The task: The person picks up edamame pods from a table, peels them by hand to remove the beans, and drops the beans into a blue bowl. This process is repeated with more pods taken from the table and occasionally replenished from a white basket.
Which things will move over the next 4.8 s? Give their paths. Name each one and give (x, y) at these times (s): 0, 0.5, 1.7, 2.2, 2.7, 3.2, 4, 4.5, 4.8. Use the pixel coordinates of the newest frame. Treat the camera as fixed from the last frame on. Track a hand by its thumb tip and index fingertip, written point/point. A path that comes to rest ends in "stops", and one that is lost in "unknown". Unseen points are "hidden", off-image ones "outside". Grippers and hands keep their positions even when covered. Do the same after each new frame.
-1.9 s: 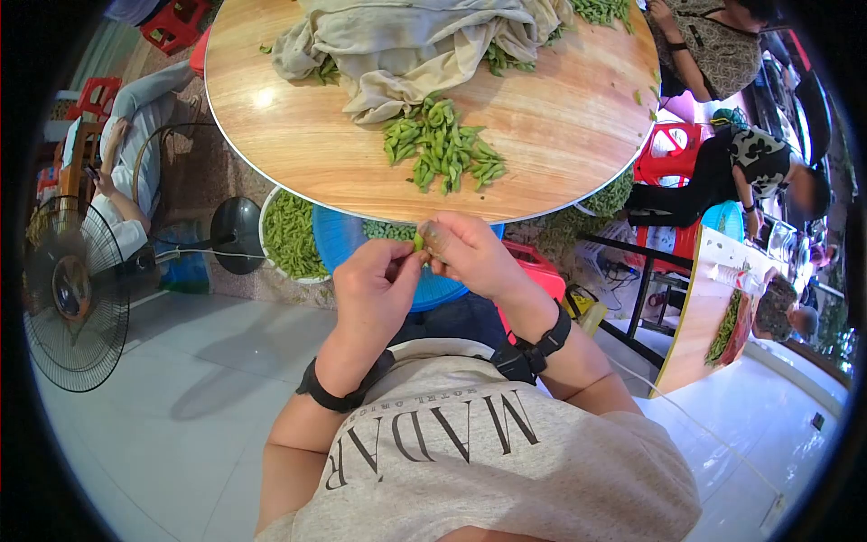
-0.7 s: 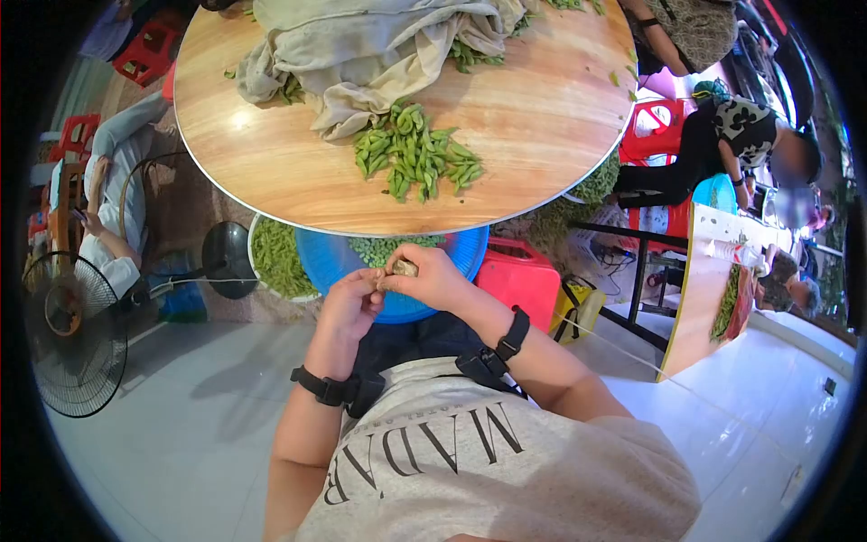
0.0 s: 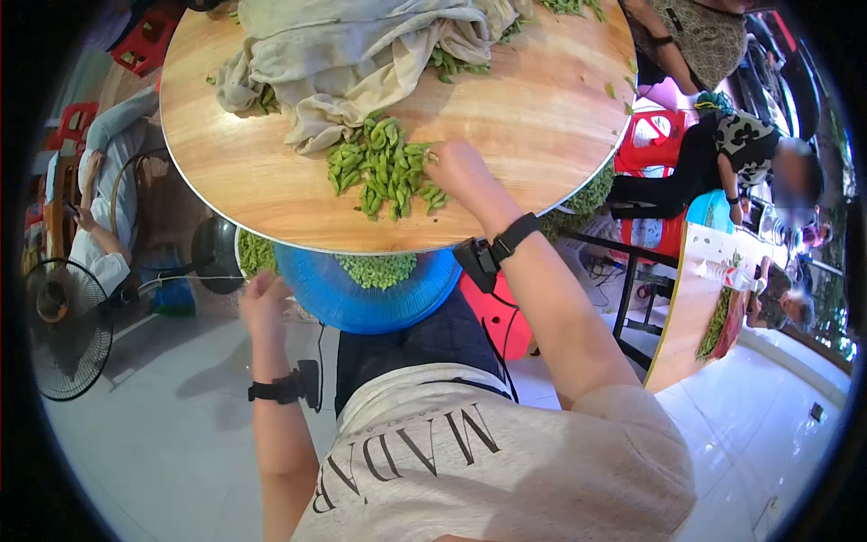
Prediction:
green edamame pod: (429, 157) (388, 222) (324, 293) (327, 321) (259, 285) hidden hidden hidden hidden
green edamame pod: hidden hidden hidden hidden hidden (442, 180) (360, 272) (340, 295) (330, 301)
left hand: (279, 279)/(274, 270) (387, 242)/(375, 225) (307, 288)/(318, 300) (317, 317)/(326, 327) (274, 289)/(267, 280) (350, 270)/(346, 255) (364, 288)/(362, 270) (341, 308)/(333, 296) (328, 305)/(336, 305)
right hand: (433, 163)/(439, 162) (401, 206)/(398, 220) (331, 285)/(339, 303) (334, 334)/(333, 316) (371, 279)/(378, 268) (451, 176)/(449, 183) (369, 252)/(372, 281) (341, 279)/(350, 304) (334, 289)/(345, 308)

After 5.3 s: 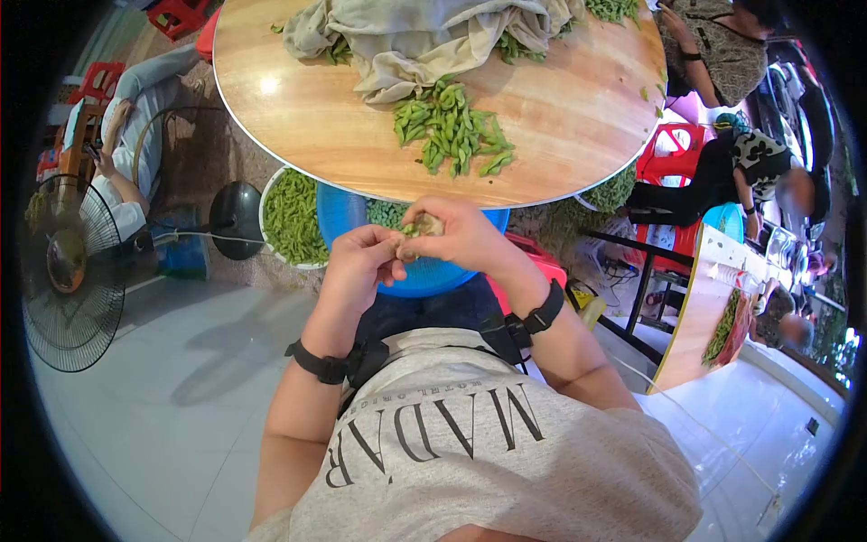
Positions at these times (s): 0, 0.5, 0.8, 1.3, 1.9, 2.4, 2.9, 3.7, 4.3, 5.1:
green edamame pod: (408, 233) (400, 259) (399, 254) (292, 231) hidden hidden hidden hidden hidden hidden
green edamame pod: hidden hidden hidden hidden (494, 154) (458, 207) (413, 228) (378, 250) (391, 237) (385, 243)
left hand: (393, 236)/(402, 241) (401, 251)/(407, 263) (404, 261)/(408, 264) (304, 232)/(299, 225) (457, 182)/(452, 167) (452, 223)/(444, 211) (411, 242)/(402, 231) (367, 249)/(373, 252) (380, 240)/(386, 239) (384, 252)/(379, 239)
right hand: (410, 241)/(414, 231) (411, 261)/(410, 255) (405, 257)/(405, 256) (482, 181)/(479, 178) (508, 160)/(505, 153) (485, 175)/(471, 215) (422, 207)/(429, 236) (381, 252)/(389, 254) (392, 246)/(398, 241) (392, 249)/(394, 239)

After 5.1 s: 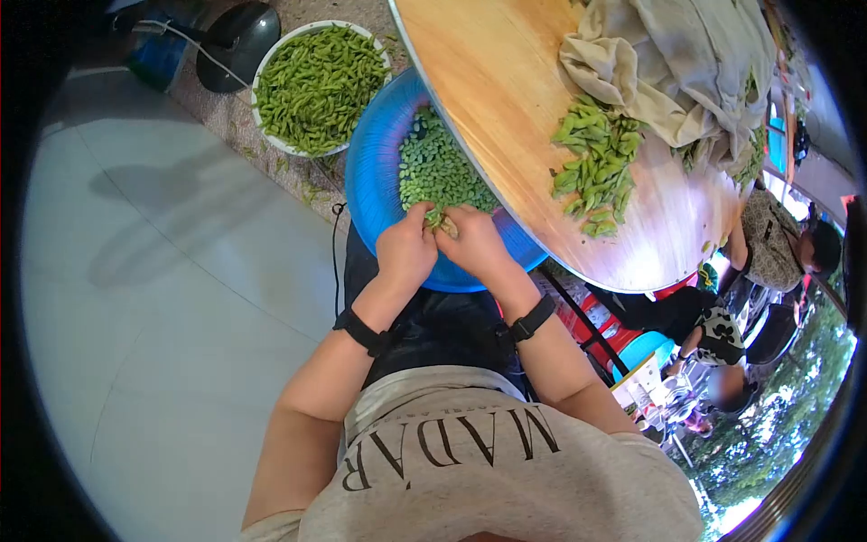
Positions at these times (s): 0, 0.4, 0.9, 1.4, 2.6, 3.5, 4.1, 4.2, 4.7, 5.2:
green edamame pod: (433, 217) (430, 210) (302, 123) hidden hidden hidden hidden hidden hidden hidden
beige cloth: (671, 65) (671, 65) (671, 65) (671, 65) (671, 65) (668, 54) (671, 50) (664, 50) (648, 48) (648, 48)
small pile of edamame pods: (597, 163) (597, 163) (597, 163) (597, 163) (597, 163) (597, 163) (597, 163) (597, 163) (594, 194) (594, 190)
left hand: (426, 228)/(431, 209) (417, 218)/(419, 204) (306, 133)/(299, 122) (345, 147)/(342, 131) (281, 93)/(289, 94) (439, 204)/(433, 170) (636, 81)/(629, 54) (617, 61)/(613, 47) (610, 142)/(616, 130) (647, 170)/(645, 160)
right hand: (438, 232)/(444, 218) (440, 211)/(442, 205) (433, 151)/(431, 138) (439, 125)/(442, 114) (373, 208)/(374, 201) (661, 144)/(662, 138) (660, 137)/(661, 124) (655, 122)/(651, 111) (646, 190)/(646, 179) (677, 251)/(666, 240)

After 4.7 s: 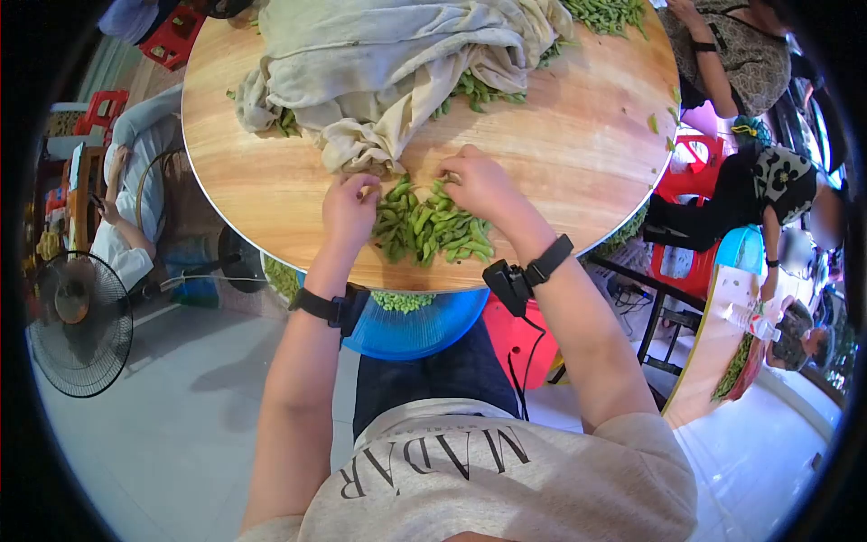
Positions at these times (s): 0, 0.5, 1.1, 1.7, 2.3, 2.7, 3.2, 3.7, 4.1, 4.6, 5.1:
green edamame pod: hidden (400, 186) (373, 337) (350, 363) (346, 356) (349, 353) (365, 348) (319, 305) hidden hidden hidden
green edamame pod: hidden hidden (368, 198) (368, 198) (368, 198) (368, 198) (368, 198) (368, 198) (354, 189) (345, 314) (341, 357)
left hand: (378, 194)/(376, 181) (390, 194)/(386, 189) (362, 351)/(366, 338) (348, 377)/(347, 362) (342, 366)/(341, 360) (330, 348)/(339, 354) (359, 340)/(364, 352) (317, 312)/(316, 313) (301, 308)/(293, 296) (349, 339)/(348, 328) (345, 378)/(337, 371)
right hand: (446, 186)/(443, 175) (474, 219)/(467, 217) (403, 341)/(395, 325) (368, 361)/(371, 377) (353, 358)/(358, 369) (356, 356)/(363, 354) (367, 353)/(371, 343) (395, 317)/(395, 313) (357, 192)/(362, 184) (353, 306)/(353, 310) (346, 351)/(355, 369)

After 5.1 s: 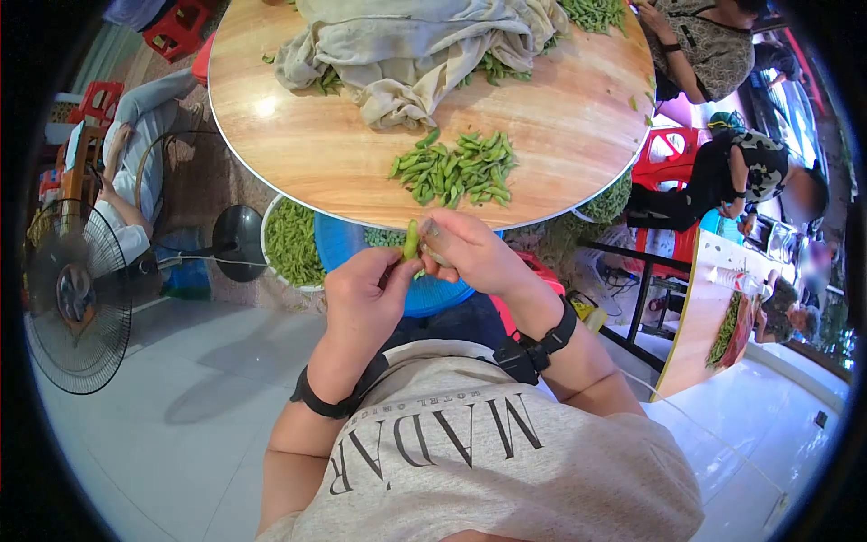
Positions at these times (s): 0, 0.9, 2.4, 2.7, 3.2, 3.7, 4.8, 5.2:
green edamame pod: (410, 240) (408, 257) (390, 260) hidden hidden hidden hidden hidden
green edamame pod: (428, 138) (428, 138) (428, 138) (425, 138) (418, 137) (406, 208) (419, 234) (418, 247)
left hand: (412, 263)/(403, 257) (396, 251)/(400, 261) (385, 265)/(388, 267) (310, 262)/(307, 257) (352, 222)/(343, 208) (402, 218)/(412, 212) (410, 245)/(409, 241) (402, 247)/(410, 249)
right hand: (426, 220)/(424, 251) (421, 251)/(423, 261) (423, 257)/(422, 254) (405, 145)/(407, 141) (433, 148)/(433, 138) (446, 194)/(435, 217) (425, 220)/(429, 247) (426, 248)/(431, 257)

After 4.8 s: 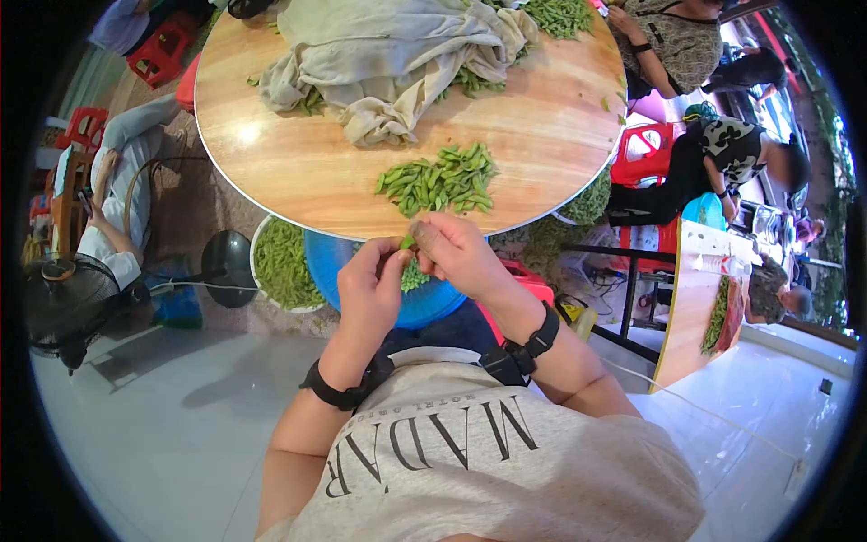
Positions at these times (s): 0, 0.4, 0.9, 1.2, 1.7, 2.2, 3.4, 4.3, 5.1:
green edamame pod: (409, 241) (409, 254) (406, 280) (407, 286) (403, 276) (399, 278) (393, 279) (387, 282) (390, 275)
left hand: (402, 252)/(401, 248) (393, 255)/(401, 257) (397, 278)/(403, 282) (401, 285)/(400, 280) (396, 282)/(393, 273) (395, 277)/(390, 268) (383, 278)/(383, 270) (380, 277)/(370, 269) (385, 280)/(382, 273)
right hand: (415, 226)/(420, 252) (417, 254)/(422, 263) (417, 283)/(422, 283) (421, 290)/(427, 281) (413, 275)/(409, 269) (409, 274)/(411, 272) (404, 273)/(407, 270) (395, 283)/(396, 277) (408, 267)/(408, 261)

